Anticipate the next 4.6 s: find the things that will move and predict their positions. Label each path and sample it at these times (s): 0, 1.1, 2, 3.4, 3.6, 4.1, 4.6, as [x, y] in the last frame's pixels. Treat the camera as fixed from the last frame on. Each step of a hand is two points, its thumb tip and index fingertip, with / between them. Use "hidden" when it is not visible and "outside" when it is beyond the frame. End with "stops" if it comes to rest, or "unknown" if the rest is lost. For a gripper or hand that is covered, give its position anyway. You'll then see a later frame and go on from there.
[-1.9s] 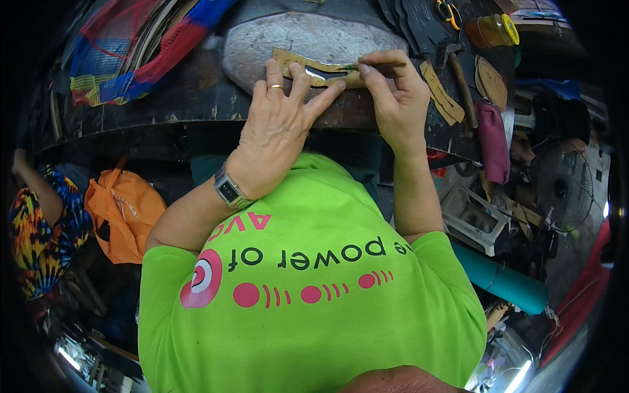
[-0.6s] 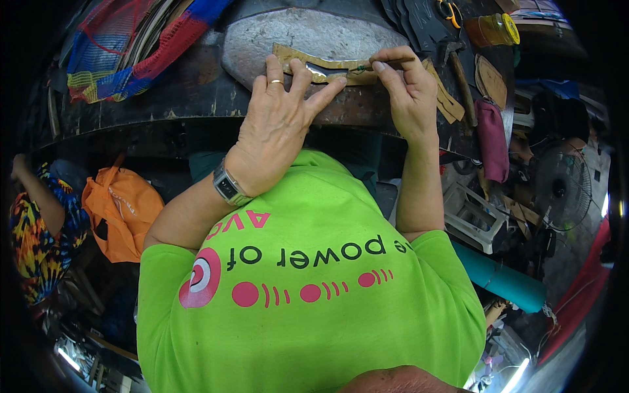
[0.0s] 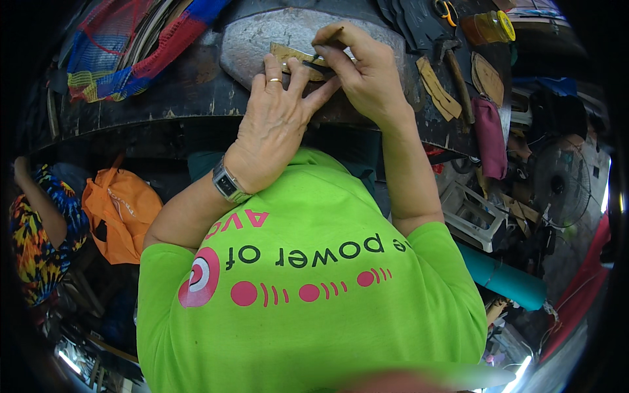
tan slotted cardboard template: [316, 65] [400, 14] [338, 44] [316, 70] [317, 74] stops
curved black leather strip: [319, 68] [388, 14] hidden hidden hidden hidden hidden
curved black leather strip: hidden hidden outside [314, 87] [315, 88] [321, 81] [323, 81]
left hand: [297, 105]/[337, 75] [310, 39]/[314, 22] outside [272, 74]/[274, 56] [273, 69]/[277, 55] [275, 68]/[276, 59] [290, 106]/[305, 77]
right hand: [320, 49]/[320, 40] [415, 28]/[417, 25] [365, 60]/[371, 56] [354, 77]/[349, 67] [354, 82]/[347, 71] stops

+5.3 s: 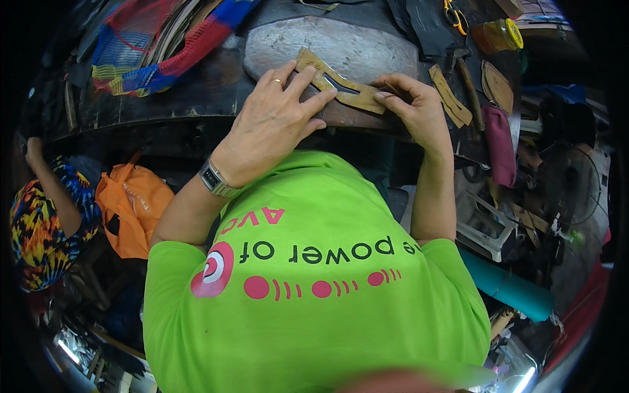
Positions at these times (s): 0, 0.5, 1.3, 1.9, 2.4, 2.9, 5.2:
tan slotted cardboard template: [340, 84] [339, 84] [373, 52] [411, 27] [349, 75] [359, 66] [328, 77]
curved black leather strip: [343, 87] [342, 89] [374, 58] hidden hidden hidden hidden
curved black leather strip: hidden hidden hidden hidden outside [325, 20] [329, 81]
left hand: [317, 121]/[331, 89] [311, 138]/[347, 96] [297, 120]/[315, 70] [340, 4]/outside outside [338, 14]/[343, 6] [308, 128]/[324, 83]
right hand: [378, 95]/[375, 83] [380, 99]/[375, 86] [405, 77]/[403, 69] [432, 60]/[431, 53] [383, 81]/[384, 74] [396, 81]/[395, 74] [360, 80]/[360, 71]

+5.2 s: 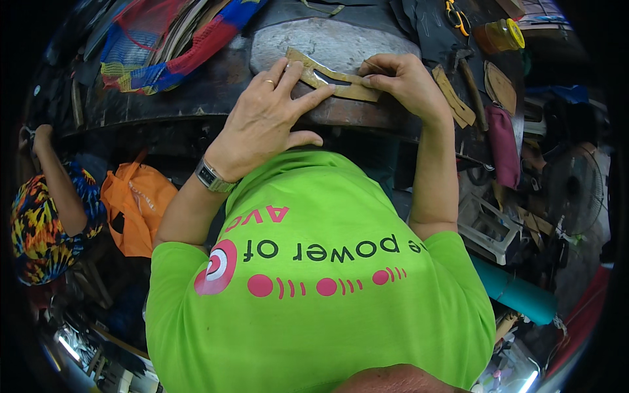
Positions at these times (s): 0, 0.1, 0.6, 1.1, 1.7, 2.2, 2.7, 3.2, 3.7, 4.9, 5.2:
thin green-tipped marking pen: hidden hidden [394, 76] [394, 72] hidden hidden hidden hidden hidden [418, 56] [368, 69]
left hand: [313, 128]/[328, 83] [315, 134]/[333, 84] [311, 129]/[332, 85] [312, 132]/[341, 92] [318, 132]/[346, 95] stops
right hand: [364, 80]/[363, 72] [369, 80]/[369, 71] [382, 87]/[380, 76] [382, 83]/[381, 76] [393, 95]/[390, 83] [379, 102]/[379, 81] [374, 106]/[376, 76] [374, 106]/[373, 76] [444, 57]/[424, 47] [401, 69]/[395, 58] [365, 74]/[359, 62]

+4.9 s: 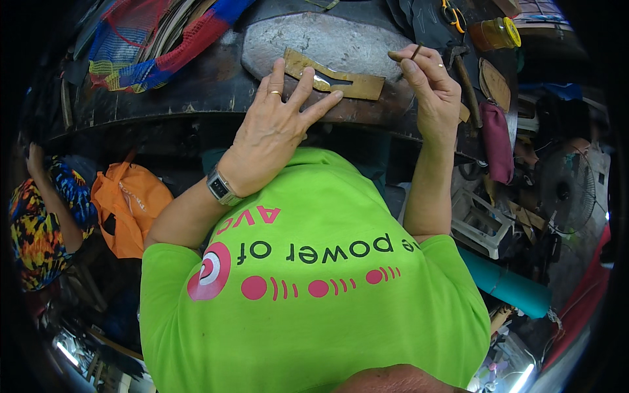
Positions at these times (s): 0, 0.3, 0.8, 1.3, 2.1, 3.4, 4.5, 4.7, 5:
tan slotted cardboard template: [333, 77] [328, 75] [323, 74] [327, 74] [325, 74] [330, 76] [343, 77] [418, 20] [415, 24]
thin green-tipped marking pen: [415, 53] [364, 65] [346, 66] [363, 73] [348, 64] [383, 79] [446, 53] [454, 50] hidden
curved black leather strip: [335, 81] [330, 80] [326, 78] [331, 80] [330, 79] [334, 81] [344, 83] [415, 23] [399, 21]
left hand: [298, 126]/[342, 92] [301, 125]/[340, 92] [304, 122]/[339, 94] [301, 122]/[340, 92] [304, 123]/[340, 94] [302, 124]/[342, 91] [310, 111]/[328, 57] [326, 50]/[336, 28] outside
right hand: [397, 65]/[392, 55] [360, 70]/[355, 57] [345, 71]/[340, 60] [356, 75]/[355, 67] [343, 67]/[340, 58] [377, 80]/[376, 73] [373, 91]/[375, 79] [427, 47]/[429, 45] [433, 41]/[437, 40]

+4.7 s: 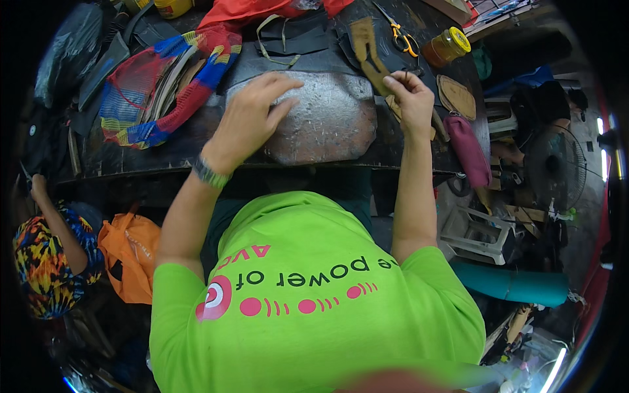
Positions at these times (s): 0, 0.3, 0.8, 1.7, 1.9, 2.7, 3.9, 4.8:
tan slotted cardboard template: [371, 57] [371, 60] [399, 66] [386, 70] [326, 94] [301, 115] [302, 117] [306, 118]
thin green-tipped marking pen: [407, 76] hidden hidden [426, 96] hidden hidden hidden hidden
curved black leather strip: hidden hidden [307, 44] [303, 120] stops
left hand: [292, 103]/[298, 82] [299, 53]/[296, 44] [299, 57]/[293, 45] [272, 107]/[274, 85] [256, 120]/[256, 99] [262, 109]/[263, 101] [289, 173]/[308, 123] [286, 170]/[313, 127]
right hand: [382, 80]/[384, 78] [390, 72]/[393, 70] [412, 90]/[415, 87] [400, 92]/[401, 82] [359, 107]/[355, 97] [329, 118]/[325, 110] [345, 120]/[346, 114] [365, 93]/[355, 91]

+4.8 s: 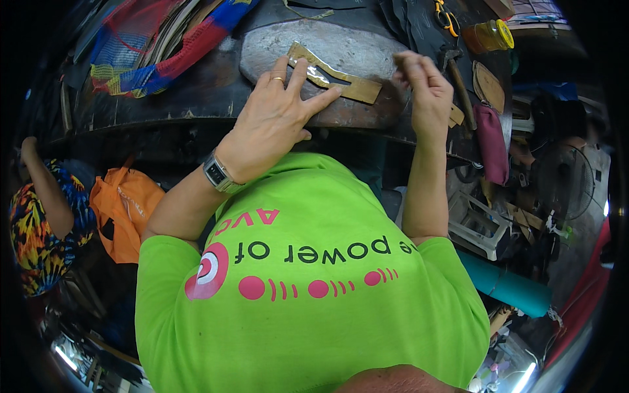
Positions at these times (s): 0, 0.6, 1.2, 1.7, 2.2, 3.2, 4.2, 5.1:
tan slotted cardboard template: [333, 76] [321, 69] [329, 71] [327, 69] [327, 70] [336, 80] [434, 23] [350, 79]
thin green-tipped marking pen: hidden [344, 63] [371, 72] [348, 63] [358, 80] hidden hidden hidden
curved black leather strip: hidden hidden hidden hidden hidden hidden outside [332, 87]
left hand: [302, 130]/[341, 86] [303, 125]/[335, 88] [303, 125]/[338, 85] [303, 124]/[337, 86] [303, 125]/[338, 85] [306, 124]/[338, 68] [318, 4]/outside [297, 77]/[304, 53]
right hand: [405, 61]/[393, 57] [346, 65]/[339, 55] [366, 74]/[361, 66] [347, 68]/[341, 59] [358, 81]/[350, 75] [359, 101]/[367, 78] [432, 37]/[434, 37] [375, 90]/[368, 77]

